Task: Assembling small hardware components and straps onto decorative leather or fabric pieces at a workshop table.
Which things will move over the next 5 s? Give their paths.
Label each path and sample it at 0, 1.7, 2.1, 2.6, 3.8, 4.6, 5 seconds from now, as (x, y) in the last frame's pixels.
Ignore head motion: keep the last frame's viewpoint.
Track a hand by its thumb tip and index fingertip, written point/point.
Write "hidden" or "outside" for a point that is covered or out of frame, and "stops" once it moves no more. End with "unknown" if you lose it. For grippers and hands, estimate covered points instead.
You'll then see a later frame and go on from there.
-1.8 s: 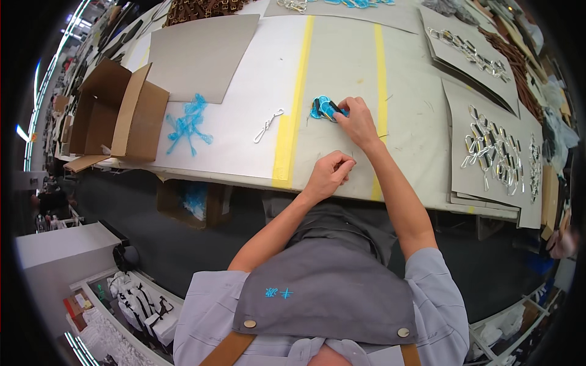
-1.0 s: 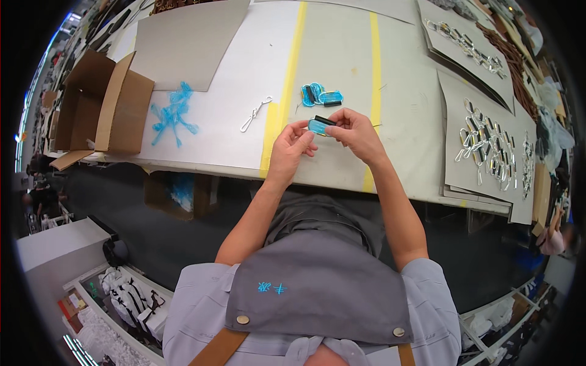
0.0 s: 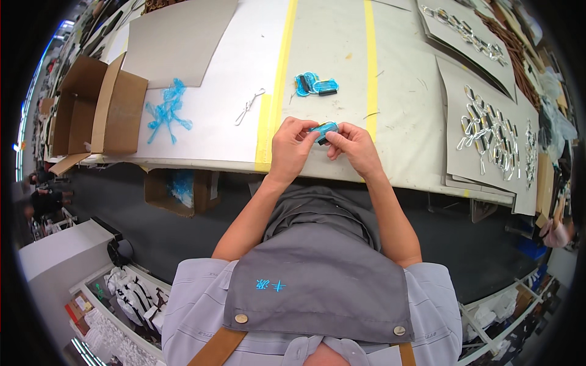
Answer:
oval metal ring with black leather sleeve: (325, 134) (337, 129) (338, 129) (342, 128) (330, 126) (328, 130) (332, 134)
blue protective film: (323, 131) (334, 130) (335, 129) (341, 126) (328, 125) (325, 128) (329, 132)
left hand: (317, 135)/(315, 125) (326, 131)/(325, 125) (326, 130)/(322, 128) (335, 134)/(331, 133) (327, 130)/(319, 127) (317, 128)/(316, 129) (321, 133)/(320, 135)
right hand: (329, 134)/(328, 138) (344, 124)/(340, 130) (344, 125)/(341, 130) (346, 121)/(345, 130) (328, 131)/(329, 129) (328, 131)/(331, 132) (327, 132)/(339, 139)

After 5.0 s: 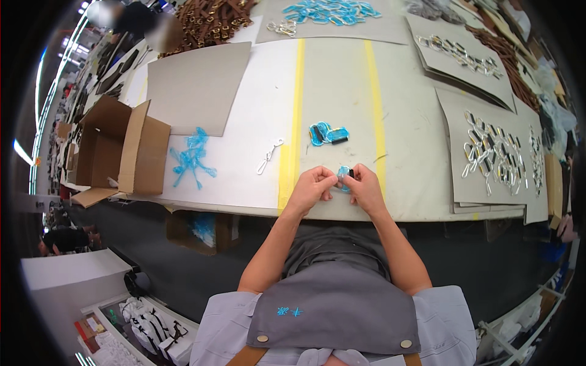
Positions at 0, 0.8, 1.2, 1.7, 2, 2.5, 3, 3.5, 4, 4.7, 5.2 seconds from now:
oval metal ring with black leather sleeve: (345, 178) (346, 181) (346, 183) (359, 161) (355, 164) (353, 177) (348, 176) (362, 177) (368, 169) (379, 159) (385, 160)
blue protective film: (342, 176) (343, 183) (348, 195) (333, 165) (332, 166) (338, 183) (345, 185) (360, 185) (351, 189) (306, 167) (303, 162)
left hand: (335, 177)/(334, 179) (339, 174)/(330, 179) (338, 183)/(330, 184) (312, 168)/(309, 174) (313, 161)/(313, 169) (340, 184)/(335, 188) (346, 181)/(347, 183) (355, 183)/(354, 180) (355, 195)/(354, 193) (298, 176)/(298, 173) (296, 176)/(295, 174)
right hand: (341, 176)/(352, 181) (339, 180)/(348, 180) (341, 186)/(349, 184) (363, 156)/(362, 163) (367, 153)/(361, 164) (369, 162)/(357, 170) (357, 160)/(346, 167) (366, 156)/(360, 163) (381, 145)/(375, 149) (386, 155)/(378, 156) (391, 157)/(381, 158)

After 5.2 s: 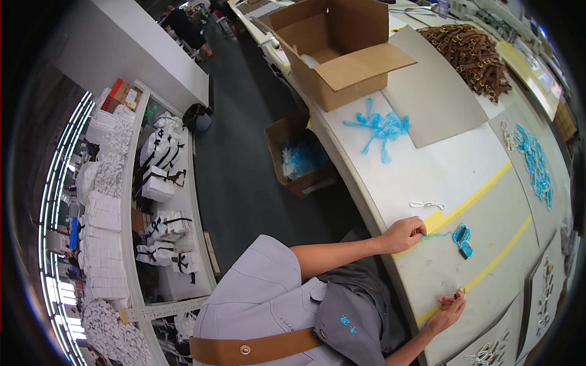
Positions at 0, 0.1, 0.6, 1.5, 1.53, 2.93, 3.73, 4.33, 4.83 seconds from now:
oval metal ring with black leather sleeve: (457, 295) (457, 294) (455, 293) (441, 284) (440, 284) (438, 278) (446, 274) stops
blue protective film: (435, 236) (435, 236) (428, 225) hidden hidden hidden hidden hidden hidden
silver metal clasp: (436, 205) (436, 205) (436, 205) (436, 205) (436, 205) (437, 205) (443, 257) (446, 267) (443, 262)
left hand: (420, 236)/(421, 234) (420, 236)/(421, 234) (415, 221)/(416, 218) (437, 278)/(434, 279) (436, 278)/(433, 280) (431, 206)/(430, 196) (443, 259)/(448, 250) (443, 268)/(447, 264) (444, 272)/(441, 274)
right hand: (462, 298)/(457, 291) (462, 298)/(458, 290) (460, 297)/(452, 292) (448, 290)/(442, 280) (447, 289)/(441, 280) (441, 283)/(439, 281) (447, 283)/(445, 281) stops

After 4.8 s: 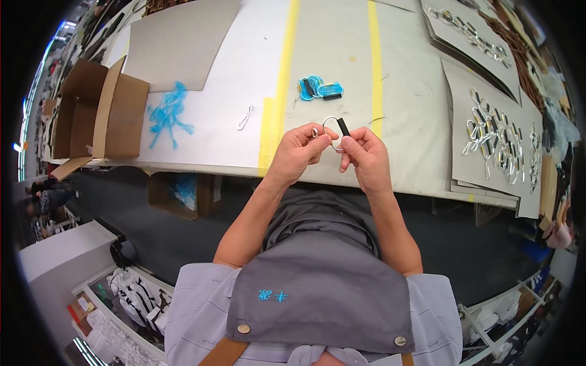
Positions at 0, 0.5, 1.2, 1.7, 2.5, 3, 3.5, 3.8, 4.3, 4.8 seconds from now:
oval metal ring with black leather sleeve: (336, 134) (347, 138) (346, 130) (344, 132) (333, 136) (327, 142) (331, 141) (340, 144) (337, 142) (346, 140)
silver metal clasp: (315, 134) (323, 146) (314, 140) (314, 138) (336, 151) (335, 155) (344, 155) (343, 164) (332, 159) (339, 166)
left hand: (329, 138)/(331, 140) (341, 148)/(339, 149) (336, 144)/(335, 145) (314, 134)/(333, 137) (332, 151)/(336, 137) (324, 144)/(326, 140) (325, 149)/(327, 147) (336, 154)/(344, 152) (328, 150)/(337, 147) (341, 154)/(345, 158)
right hand: (346, 139)/(347, 142) (356, 142)/(357, 147) (358, 135)/(359, 138) (353, 136)/(354, 141) (343, 139)/(345, 144) (336, 149)/(338, 150) (340, 149)/(344, 153) (347, 146)/(346, 154) (343, 148)/(346, 153) (353, 146)/(356, 153)

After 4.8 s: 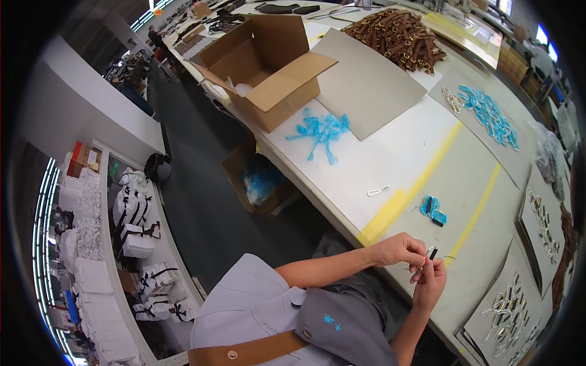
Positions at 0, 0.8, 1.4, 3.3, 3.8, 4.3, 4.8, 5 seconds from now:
oval metal ring with black leather sleeve: (429, 254) (434, 256) (433, 251) (421, 246) (425, 251) (438, 265) (433, 255) (433, 257)
silver metal clasp: (419, 268) (423, 267) (422, 263) (410, 258) (416, 261) (428, 274) (422, 266) (420, 268)
left hand: (422, 261)/(422, 265) (426, 254)/(427, 262) (422, 254)/(429, 257) (415, 241)/(415, 245) (416, 243)/(417, 250) (431, 263)/(430, 269) (426, 255)/(430, 261) (425, 257)/(429, 263)
right hand: (429, 261)/(427, 266) (435, 260)/(431, 265) (432, 258)/(429, 263) (423, 263)/(422, 266) (426, 263)/(423, 265) (435, 273)/(434, 276) (432, 263)/(430, 268) (432, 264)/(429, 268)

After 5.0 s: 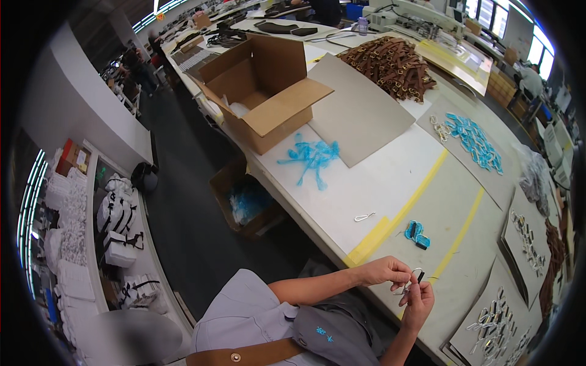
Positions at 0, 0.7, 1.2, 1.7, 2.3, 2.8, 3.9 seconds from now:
oval metal ring with black leather sleeve: (417, 277) (415, 276) (411, 276) (402, 274) (464, 295) hidden hidden
blue-wrapped oval ring with black sleeve: (422, 242) (422, 242) (422, 242) (422, 242) (422, 242) (422, 242) (410, 276)
left hand: (409, 278)/(414, 284) (408, 274)/(409, 277) (403, 276)/(409, 280) (397, 274)/(397, 278) (391, 279)/(391, 281) (392, 289)/(392, 289) (405, 270)/(407, 270)
right hand: (416, 284)/(414, 288) (416, 284)/(415, 289) (411, 282)/(409, 284) (404, 282)/(401, 283) (463, 304)/(460, 304) (514, 335)/(516, 337) (410, 280)/(412, 278)

